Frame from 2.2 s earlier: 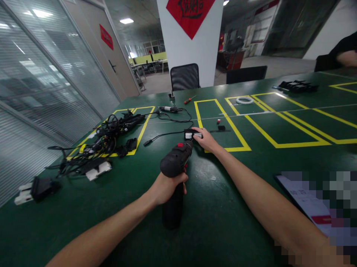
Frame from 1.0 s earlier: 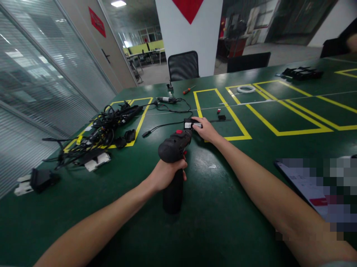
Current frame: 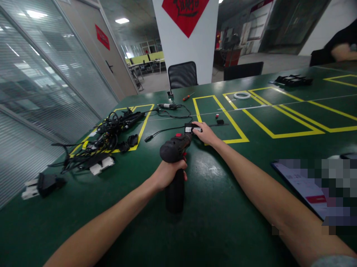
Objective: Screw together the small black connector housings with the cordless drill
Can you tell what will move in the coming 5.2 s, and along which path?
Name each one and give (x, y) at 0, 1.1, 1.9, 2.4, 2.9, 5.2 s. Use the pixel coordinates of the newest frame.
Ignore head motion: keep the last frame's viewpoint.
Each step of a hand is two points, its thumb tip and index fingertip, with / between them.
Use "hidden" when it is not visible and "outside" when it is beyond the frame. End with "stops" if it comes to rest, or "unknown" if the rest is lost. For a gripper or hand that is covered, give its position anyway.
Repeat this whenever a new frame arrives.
black cordless drill: (175, 159) (181, 169) (201, 205) (195, 204) stops
small black connector housing: (192, 128) (193, 128) (193, 129) (192, 132) (193, 133) (187, 135)
left hand: (189, 166)/(186, 164) (194, 177)/(191, 171) (187, 217)/(200, 191) unknown
right hand: (194, 130)/(192, 123) (194, 130)/(192, 124) (193, 131)/(192, 124) (193, 132)/(191, 126) (196, 129)/(191, 126) (198, 122)/(198, 125)

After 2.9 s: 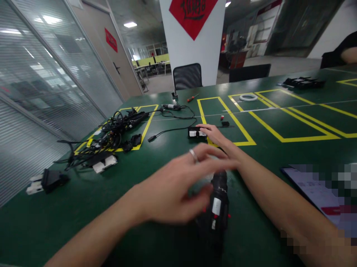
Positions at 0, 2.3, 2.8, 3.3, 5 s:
small black connector housing: (197, 133) (192, 135) (99, 164) (73, 194) (84, 188)
silver-white metal plate: hidden (197, 121) (199, 126) (200, 130) hidden
left hand: (199, 188)/(224, 169) (191, 142)/(187, 136) (102, 167)/(99, 157) (81, 185)/(70, 169) unknown
right hand: (200, 129)/(195, 126) (202, 123)/(202, 126) unknown

